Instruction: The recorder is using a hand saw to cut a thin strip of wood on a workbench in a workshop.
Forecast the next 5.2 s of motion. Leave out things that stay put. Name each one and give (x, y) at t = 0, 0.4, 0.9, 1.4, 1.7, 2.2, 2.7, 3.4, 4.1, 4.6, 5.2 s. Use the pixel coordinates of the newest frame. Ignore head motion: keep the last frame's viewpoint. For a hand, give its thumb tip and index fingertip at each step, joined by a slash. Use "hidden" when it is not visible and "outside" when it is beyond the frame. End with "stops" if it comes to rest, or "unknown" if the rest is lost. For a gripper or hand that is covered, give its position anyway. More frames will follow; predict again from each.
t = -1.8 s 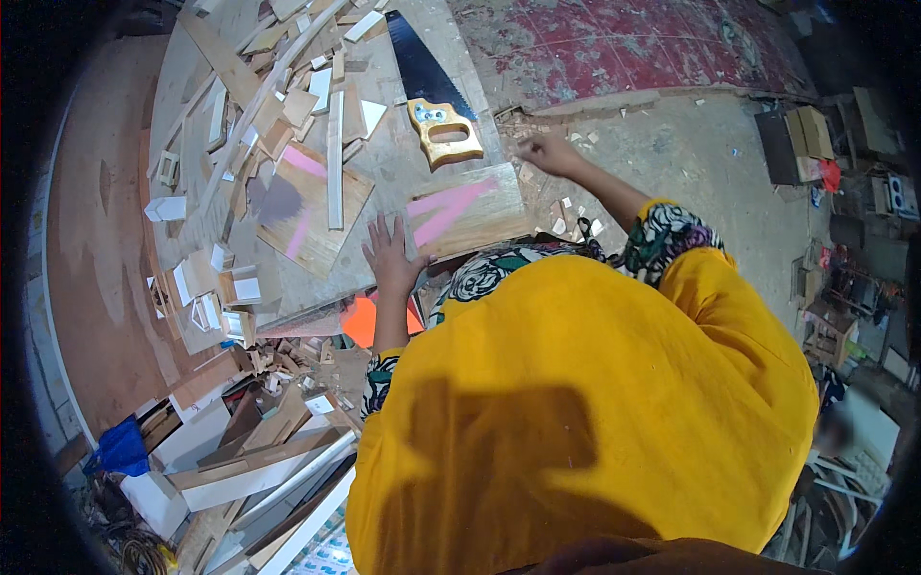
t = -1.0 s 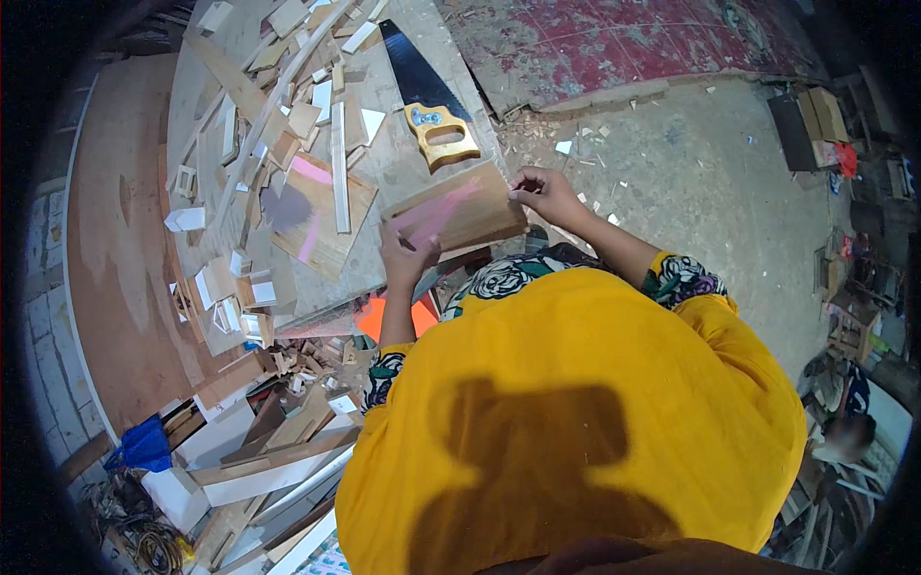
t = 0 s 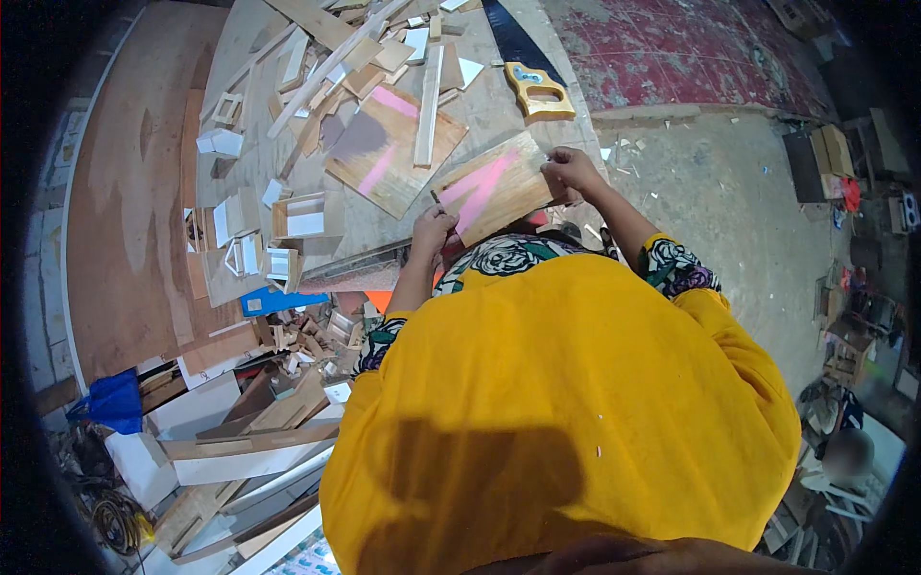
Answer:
small plywood panel with pink paint marks: (494, 188) (495, 189) (499, 183) (498, 189) (476, 157) (479, 135) (489, 162) (463, 129) (453, 151) (467, 162) (462, 160)
long pale wooden strip: (334, 59) (334, 59) (334, 59) (334, 59) (334, 59) (334, 59) (334, 59) (334, 59) (334, 59) (368, 24) (361, 9)
left hand: (456, 215)/(455, 207) (447, 207)/(449, 194) (442, 201)/(457, 190) (447, 214)/(439, 192) (436, 183)/(431, 172) (426, 159)/(431, 151) (450, 191)/(451, 189) (411, 160)/(412, 150) (412, 179)/(414, 169) (430, 197)/(432, 190) (428, 193)/(430, 186)
right hand: (541, 169)/(545, 161) (545, 181)/(544, 185) (570, 143)/(563, 170) (556, 181)/(551, 171) (539, 148)/(532, 140) (532, 107)/(528, 117) (541, 139)/(547, 143) (522, 113)/(523, 114) (494, 98)/(499, 101) (390, 36)/(384, 32) (401, 16)/(385, 10)

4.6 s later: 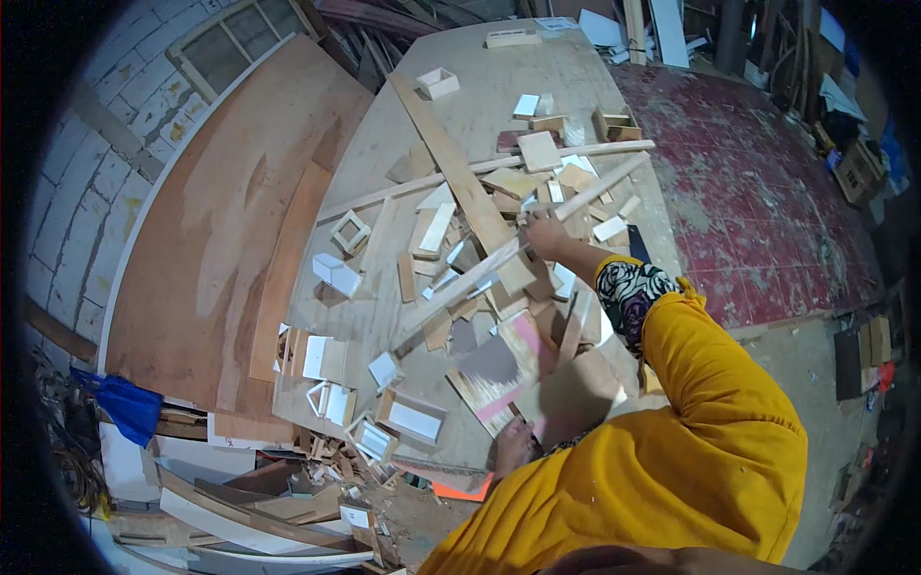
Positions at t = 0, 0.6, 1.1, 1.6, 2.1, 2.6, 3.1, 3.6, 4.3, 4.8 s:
small plywood panel with pink paint marks: (571, 398) (567, 395) (567, 385) (567, 385) (548, 386) (533, 402) (524, 395) (513, 387) (491, 336) (491, 331)
long pale wooden strip: (530, 237) (538, 238) (568, 314) (623, 416) (654, 448) (665, 459) (659, 433) (653, 434) (627, 446) (614, 458)
left hand: (529, 422)/(532, 414) (530, 419)/(531, 409) (528, 408)/(527, 398) (528, 407)/(527, 396) (490, 398)/(491, 386) (469, 400)/(469, 380) (481, 404)/(478, 393) (481, 402)/(476, 388) (478, 385)/(472, 371) (466, 388)/(464, 368)
right hand: (535, 240)/(529, 230) (556, 230)/(541, 215) (561, 261)/(545, 249) (582, 321)/(602, 339) (640, 371)/(635, 355) (662, 373)/(662, 345) (648, 365)/(650, 345) (639, 388)/(640, 367) (624, 403)/(626, 383) (628, 404)/(628, 384)

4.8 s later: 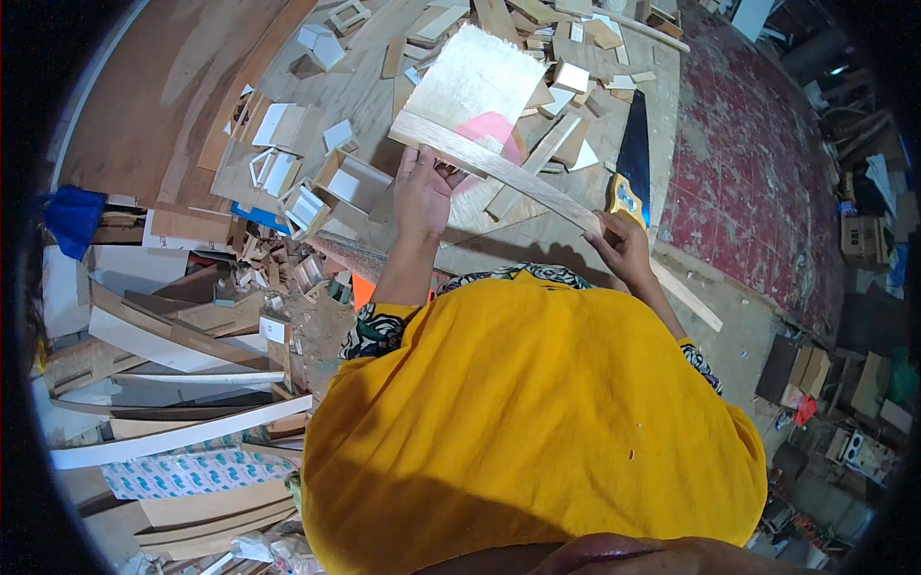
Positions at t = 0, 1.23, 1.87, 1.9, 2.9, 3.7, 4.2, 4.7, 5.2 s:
small plywood panel with pink paint marks: (471, 98) (470, 92) (471, 95) (471, 95) (475, 155) (474, 138) (498, 108) (525, 98) (528, 98)
long pale wooden strip: (587, 221) (588, 223) (586, 225) (586, 225) (584, 253) (575, 246) (570, 233) (530, 198) (531, 198)
left hand: (424, 148)/(428, 130) (426, 145)/(431, 135) (430, 145)/(431, 138) (430, 145)/(431, 137) (447, 184)/(443, 184) (445, 172)/(441, 171) (453, 155)/(449, 145) (462, 154)/(458, 132) (464, 155)/(460, 132)
right hand: (587, 237)/(592, 218) (589, 241)/(596, 221) (588, 244)/(595, 222) (588, 244)/(595, 222) (575, 263)/(581, 245) (573, 256)/(579, 238) (552, 231)/(554, 214) (522, 201)/(517, 189) (524, 201)/(518, 189)

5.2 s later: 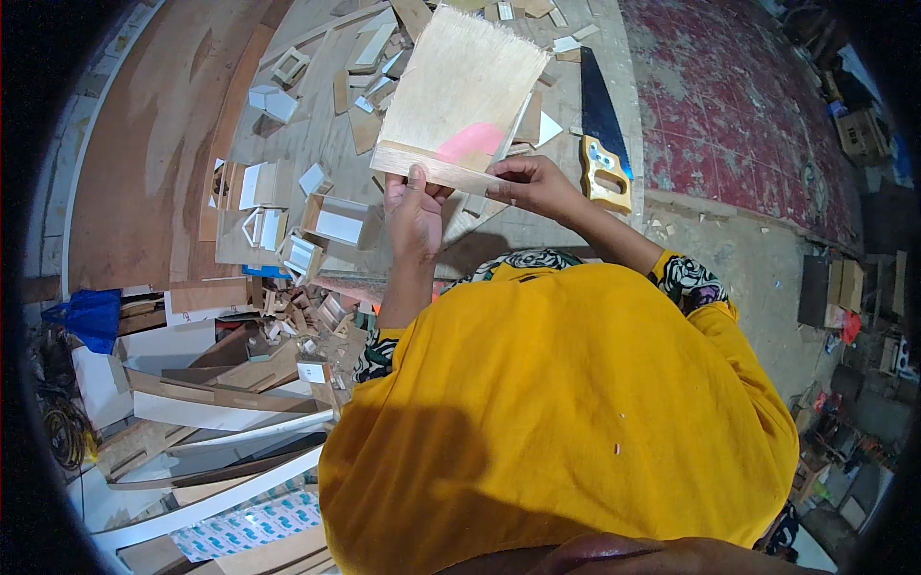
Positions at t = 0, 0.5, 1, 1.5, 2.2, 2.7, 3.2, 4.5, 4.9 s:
small plywood panel with pink paint marks: (460, 92) (446, 104) (435, 126) (445, 111) (457, 96) (456, 97) (453, 99) (449, 117) (454, 118)
left hand: (416, 166)/(409, 146) (413, 164)/(410, 152) (413, 167)/(405, 160) (416, 168)/(407, 154) (420, 169)/(412, 147) (421, 168)/(411, 146) (419, 170)/(412, 149) (385, 179)/(414, 153) (382, 182)/(415, 159)
right hand: (492, 191)/(484, 181) (488, 195)/(482, 175) (480, 204)/(482, 175) (482, 191)/(480, 183) (492, 189)/(486, 188) (493, 187)/(486, 188) (492, 189)/(485, 191) (488, 190)/(498, 208) (488, 197)/(491, 199)

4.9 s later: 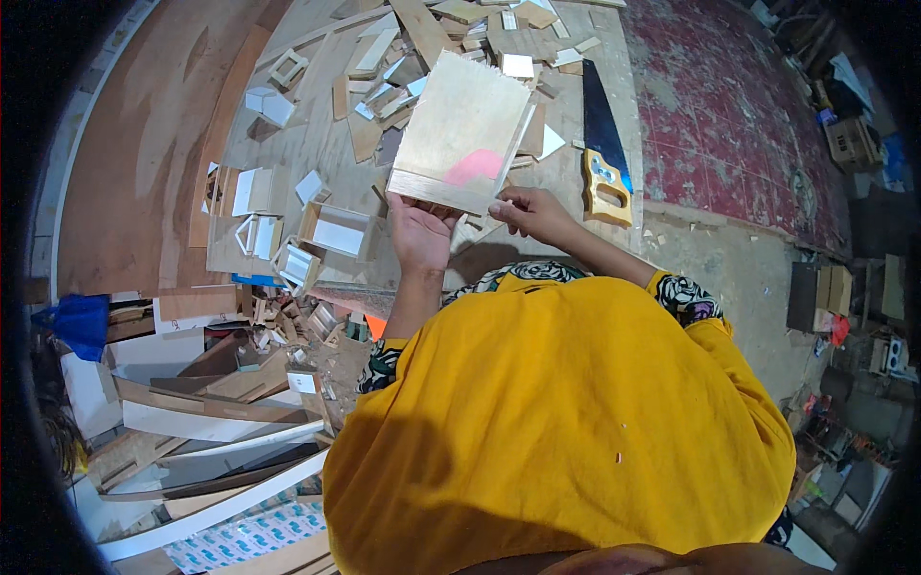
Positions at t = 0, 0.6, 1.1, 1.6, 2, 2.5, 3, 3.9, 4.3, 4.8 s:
small plywood panel with pink paint marks: (460, 129) (460, 129) (452, 200) (484, 211) (471, 213) (460, 221) (467, 219) (476, 233) stops
long pale wooden strip: (486, 207) (489, 205) (608, 194) (617, 196) (596, 195) (587, 185) (590, 183) (568, 162) stops
left hand: (386, 193)/(419, 170) (396, 193)/(428, 173) (363, 179)/(383, 177) (404, 176)/(421, 175) (426, 189)/(423, 179) (410, 198)/(409, 183) (418, 194)/(423, 189) (428, 229)/(426, 221) stops
right hand: (493, 210)/(494, 212) (497, 208)/(494, 209) (554, 187)/(558, 163) (548, 187)/(556, 160) (547, 195)/(558, 180) (569, 188)/(589, 187) (570, 185)/(590, 183) (531, 183)/(542, 172) (523, 185)/(524, 173) (525, 193)/(511, 174)

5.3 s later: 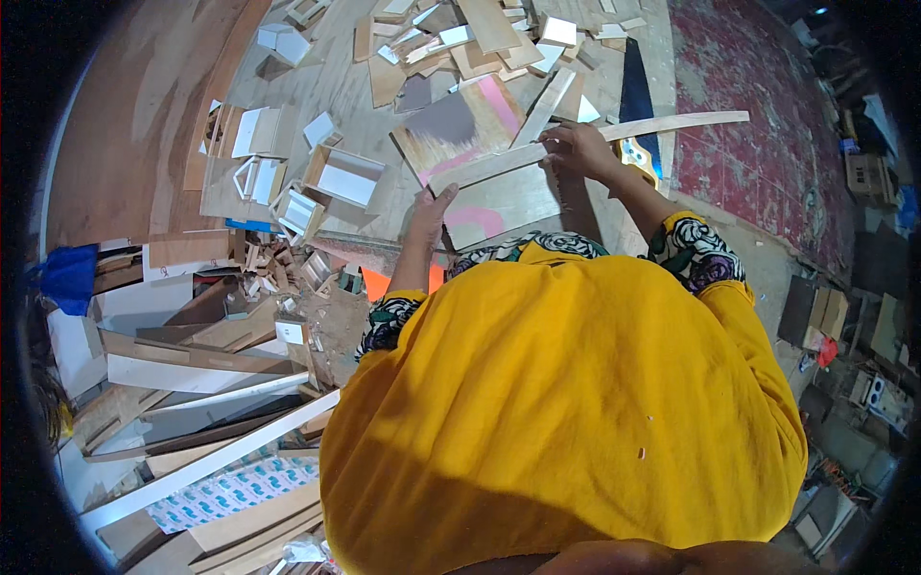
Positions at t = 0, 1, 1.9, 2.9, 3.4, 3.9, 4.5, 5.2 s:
small plywood panel with pink paint marks: (495, 198) (496, 199) (491, 200) (497, 202) (476, 200) (481, 184) (448, 91) (464, 70)
long pale wooden strip: (593, 135) (589, 136) (592, 139) (592, 138) (573, 132) (564, 91) (592, 154) (593, 176)
left hand: (453, 186)/(451, 179) (446, 187)/(449, 180) (451, 194)/(453, 185) (448, 185)/(452, 178) (420, 185)/(424, 179) (413, 178)/(415, 175) (381, 137)/(402, 115) (390, 122)/(417, 92)
right hand: (551, 159)/(545, 139) (555, 159)/(551, 139) (554, 157)/(553, 140) (557, 160)/(555, 136) (574, 137)/(574, 112) (553, 115)/(536, 88) (548, 157)/(536, 126) (577, 180)/(570, 153)

